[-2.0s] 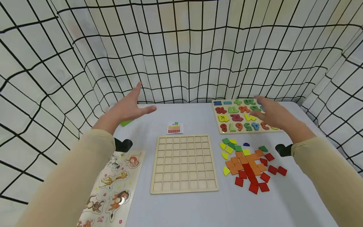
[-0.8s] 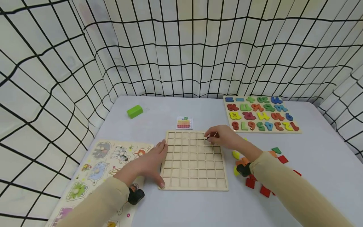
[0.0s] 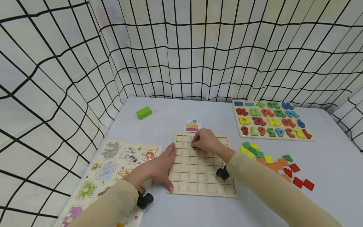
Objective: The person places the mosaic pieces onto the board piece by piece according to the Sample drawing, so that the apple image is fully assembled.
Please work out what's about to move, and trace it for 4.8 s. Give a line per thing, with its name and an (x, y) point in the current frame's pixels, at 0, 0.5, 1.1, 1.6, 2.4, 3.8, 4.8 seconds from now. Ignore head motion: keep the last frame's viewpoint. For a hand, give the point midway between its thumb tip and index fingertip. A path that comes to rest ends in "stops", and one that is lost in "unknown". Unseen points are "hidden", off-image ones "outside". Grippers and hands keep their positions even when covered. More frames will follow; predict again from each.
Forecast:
green quarter-circle tile: (252, 151) (252, 151) (252, 151) (252, 151) (252, 151) (254, 150) (228, 141)
right hand: (185, 144) (195, 139) (241, 142) (244, 145) (259, 151) (247, 150) (221, 140)

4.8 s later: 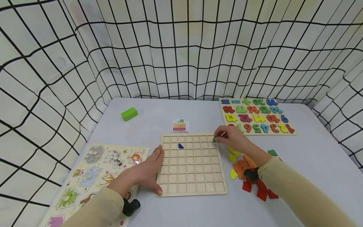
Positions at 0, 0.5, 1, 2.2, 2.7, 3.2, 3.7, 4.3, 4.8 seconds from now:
green quarter-circle tile: (215, 139) (189, 139) stops
green square tile: (247, 151) (247, 151) (247, 151) (247, 150) (246, 150) (234, 139) (203, 139) (196, 139) (196, 139)
right hand: (208, 139) (182, 137) (182, 139) (237, 149) (238, 152) (226, 142) (196, 137) (189, 137) (194, 132)

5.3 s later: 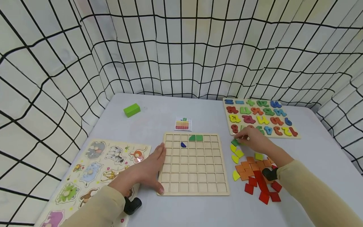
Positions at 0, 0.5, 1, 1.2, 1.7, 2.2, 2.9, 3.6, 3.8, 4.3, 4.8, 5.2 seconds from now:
green quarter-circle tile: (276, 155) (276, 155) (277, 154) (264, 142) (209, 145) (199, 145) stops
green square tile: (235, 143) (235, 143) (235, 143) (235, 143) (235, 143) (235, 143) (235, 143) (235, 143) (235, 144) (227, 139) (194, 143) (192, 145)
right hand: (229, 139) (261, 148) (265, 154) (251, 143) (204, 142) (194, 142) (197, 141) (225, 144) (226, 144) (220, 140) (187, 141) (185, 142)

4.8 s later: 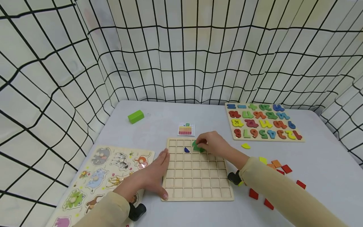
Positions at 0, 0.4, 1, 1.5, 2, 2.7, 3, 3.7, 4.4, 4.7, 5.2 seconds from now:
yellow quarter-circle tile: (239, 164) (239, 164) (239, 164) (239, 164) (239, 164) (238, 162) (215, 154) (173, 156) stops
right hand: (190, 145) (188, 147) (188, 149) (209, 148) (229, 154) (227, 162) (205, 155) (167, 154) (164, 156) (166, 155) (208, 145)

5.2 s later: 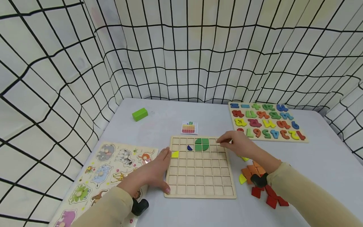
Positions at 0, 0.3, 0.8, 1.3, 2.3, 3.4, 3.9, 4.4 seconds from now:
yellow square tile: (246, 158) (246, 158) (245, 157) (238, 153) (183, 154) stops
right hand: (211, 143) (231, 150) (236, 158) (231, 155) (176, 152) (209, 144) (230, 152) (228, 150)

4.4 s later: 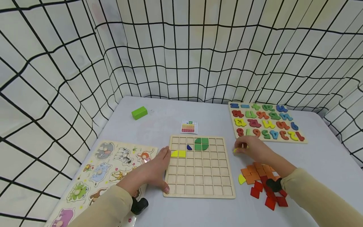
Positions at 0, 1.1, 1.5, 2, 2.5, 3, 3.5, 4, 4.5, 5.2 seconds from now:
yellow quarter-circle tile: (235, 151) (190, 154) stops
yellow quarter-circle tile: (248, 145) (248, 145) (248, 145) (248, 145) (248, 145) (248, 145) (248, 145) (248, 145) (250, 147) (216, 152)
right hand: (227, 150) (183, 152) (182, 153) (183, 154) (186, 155) (221, 140) (253, 149) (247, 150) (239, 148) (209, 148)

